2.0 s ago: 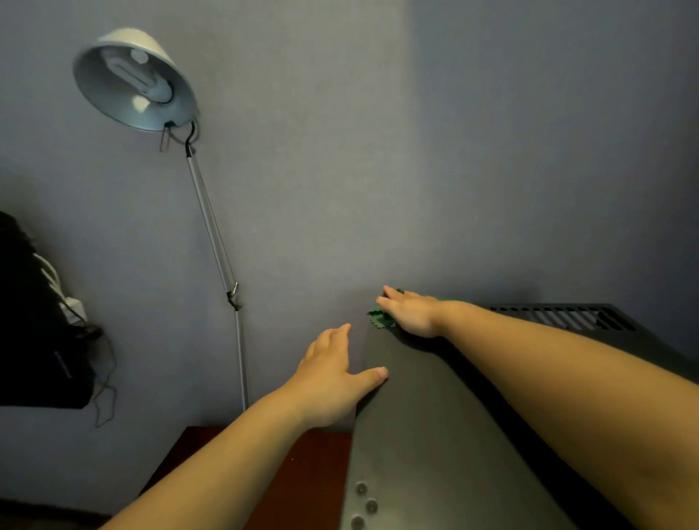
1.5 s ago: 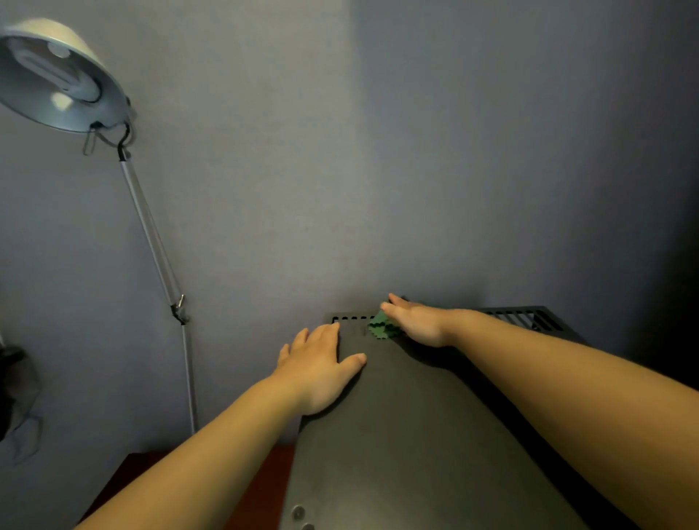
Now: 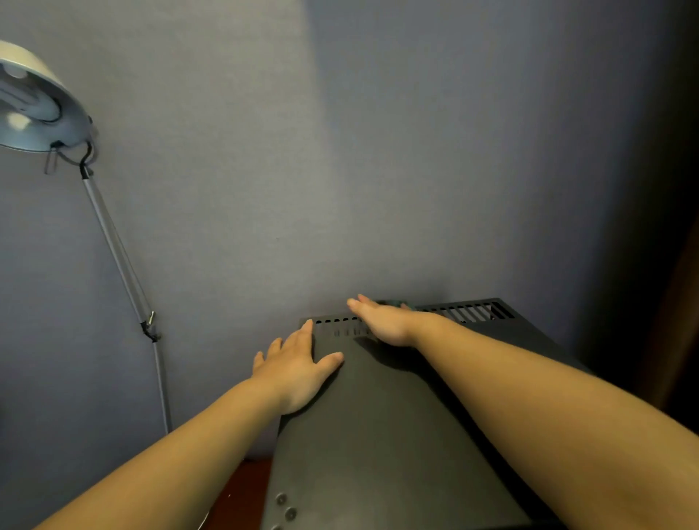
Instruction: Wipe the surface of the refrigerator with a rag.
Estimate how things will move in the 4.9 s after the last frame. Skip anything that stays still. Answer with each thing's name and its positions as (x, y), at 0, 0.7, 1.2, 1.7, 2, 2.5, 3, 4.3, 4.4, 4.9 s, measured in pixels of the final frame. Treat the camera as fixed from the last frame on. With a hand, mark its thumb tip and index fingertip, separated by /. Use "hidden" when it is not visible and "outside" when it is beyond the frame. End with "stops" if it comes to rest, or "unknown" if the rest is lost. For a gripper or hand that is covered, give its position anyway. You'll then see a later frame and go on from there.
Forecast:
green rag: (391, 306) (315, 327) (363, 338) (484, 340) (530, 310) (500, 290) (607, 375) outside outside outside
left hand: (340, 350)/(309, 317) (336, 348)/(288, 313) (317, 349)/(304, 317) (413, 362)/(392, 319) (484, 375)/(447, 334) (487, 370)/(451, 336) (501, 367)/(448, 336) outside/(393, 479) outside/(393, 477) outside/(393, 478)
right hand: (347, 298)/(357, 293) (301, 297)/(304, 318) (353, 318)/(349, 319) (448, 341)/(437, 327) (492, 312)/(482, 302) (474, 296)/(458, 286) (630, 374)/(557, 362) outside outside outside

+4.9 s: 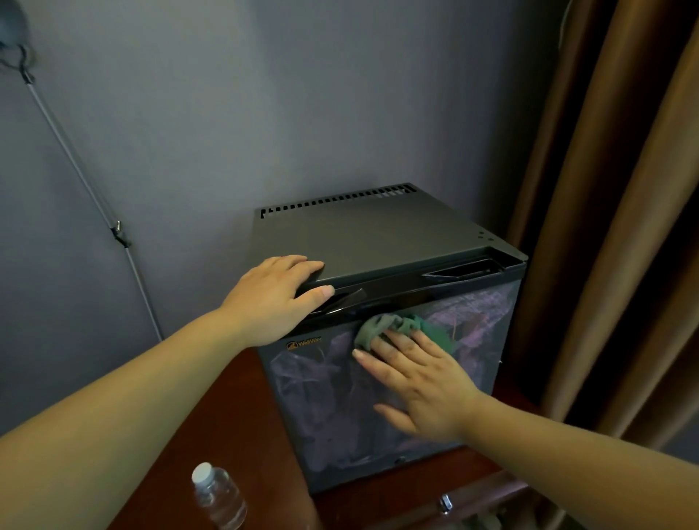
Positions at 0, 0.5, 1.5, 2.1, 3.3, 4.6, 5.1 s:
green rag: (398, 330) (392, 331) (509, 304) (525, 300) (396, 331) (370, 347) (448, 318)
left hand: (330, 284)/(322, 259) (330, 287)/(322, 261) (420, 288)/(396, 253) (426, 282)/(397, 254) (305, 293)/(316, 272) (274, 305)/(287, 279) (301, 303)/(285, 281)
right hand: (377, 404)/(361, 346) (376, 403)/(357, 348) (477, 357)/(489, 299) (502, 362)/(498, 304) (364, 410)/(342, 347) (349, 427)/(319, 369) (430, 388)/(403, 334)

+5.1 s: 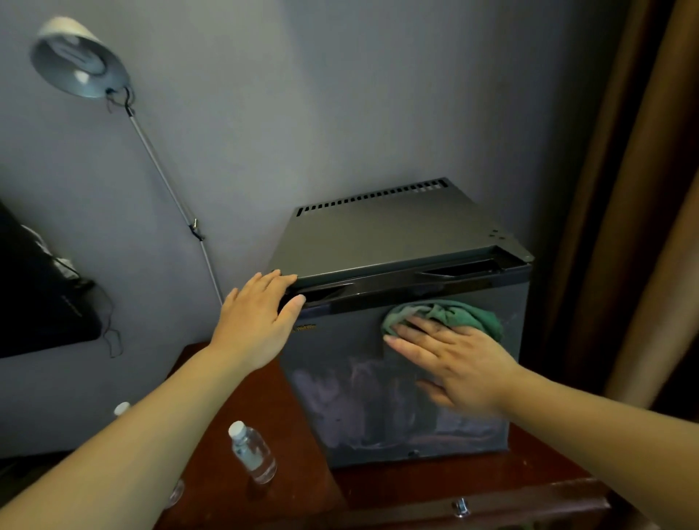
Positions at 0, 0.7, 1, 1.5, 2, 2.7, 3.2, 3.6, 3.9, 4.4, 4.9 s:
green rag: (442, 318) (401, 296) (409, 295) (381, 303) (379, 300) (363, 303) (364, 258) (405, 286) (365, 280) (381, 341) (369, 337)
left hand: (298, 294)/(294, 274) (299, 294)/(295, 270) (300, 298)/(294, 269) (301, 301)/(294, 269) (299, 305)/(295, 271) (289, 289)/(298, 266) (281, 287)/(296, 265) (285, 287)/(298, 268) (287, 288)/(298, 267) (288, 293)/(305, 269) (306, 294)/(319, 264)
right hand: (417, 383)/(394, 329) (419, 313)/(384, 261) (426, 274)/(410, 236) (362, 277)/(368, 261) (350, 285)/(354, 282) (351, 266)/(349, 260) (375, 251)/(364, 239) (330, 263)/(340, 254) (358, 277)/(362, 254) (395, 317)/(401, 320) (368, 329)/(385, 314)

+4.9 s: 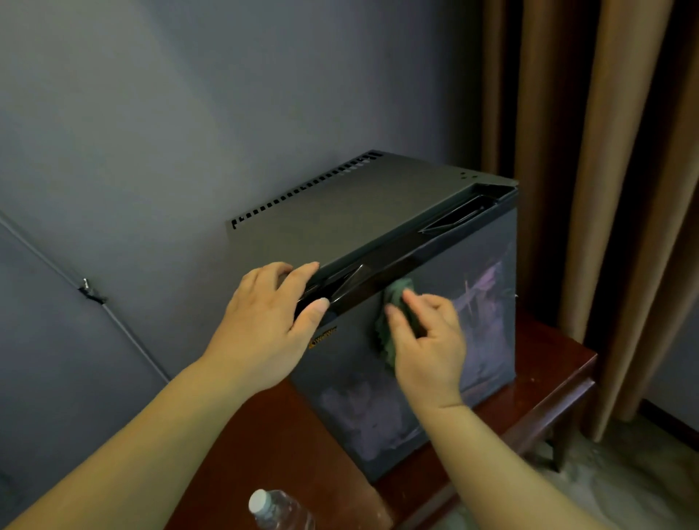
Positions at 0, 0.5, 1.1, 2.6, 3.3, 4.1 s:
green rag: (396, 317) (461, 278) (496, 248) (464, 274) (528, 238) (514, 246)
left hand: (320, 294)/(313, 258) (411, 248)/(399, 214) (414, 244)/(397, 217) (411, 246)/(395, 213) (484, 276)/(469, 228) (486, 273)/(484, 225)
right hand: (392, 309)/(404, 286) (461, 278)/(475, 254) (487, 247)/(503, 225) (465, 279)/(470, 256) (531, 237)/(525, 211) (519, 247)/(514, 223)

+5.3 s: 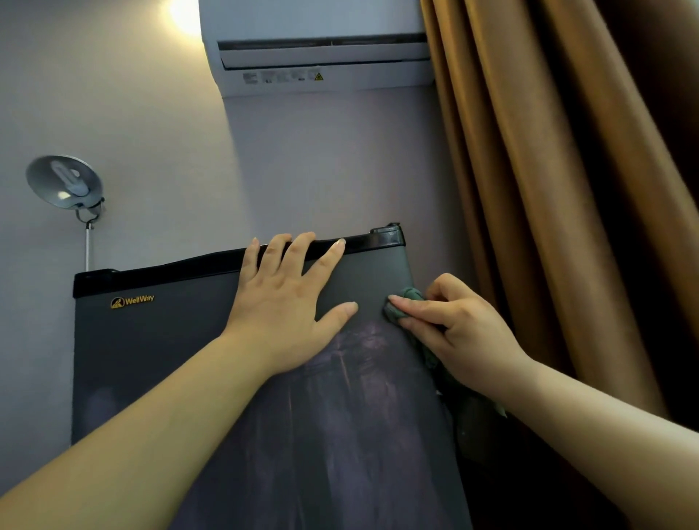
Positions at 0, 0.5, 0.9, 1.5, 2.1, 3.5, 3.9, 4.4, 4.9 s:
green rag: (406, 310) (407, 344) (414, 347) (403, 344) (381, 300) (412, 366) (398, 357) (372, 336) (354, 331)
left hand: (350, 298)/(337, 235) (348, 296)/(336, 240) (350, 300)/(337, 239) (351, 300)/(336, 240) (345, 295)/(336, 240) (349, 316)/(334, 245) (334, 374)/(323, 296) (346, 392)/(325, 295) (337, 397)/(320, 299)
right hand: (405, 321)/(391, 294) (400, 352)/(388, 336) (398, 335)/(396, 322) (384, 336)/(381, 323) (363, 274)/(361, 262) (399, 357)/(396, 346) (384, 346)/(381, 331) (363, 329)/(358, 317) (346, 332)/(342, 322)

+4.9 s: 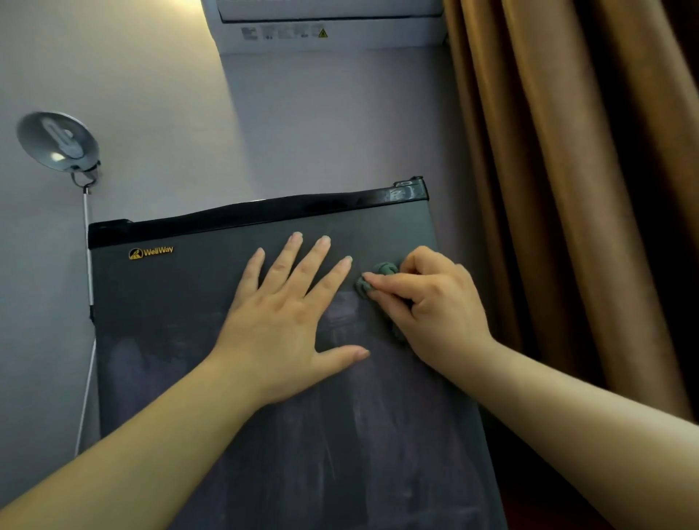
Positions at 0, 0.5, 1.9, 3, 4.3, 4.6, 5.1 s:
green rag: (380, 284) (352, 302) (396, 354) (439, 298) (465, 455) outside outside
left hand: (368, 346)/(346, 251) (337, 354)/(313, 265) (342, 359)/(311, 266) (394, 409)/(377, 321) (413, 428)/(387, 324) (420, 443)/(387, 340) outside
right hand: (373, 284)/(367, 275) (346, 310)/(341, 305) (390, 361)/(387, 359) (438, 298)/(432, 284) (470, 468)/(451, 446) outside outside

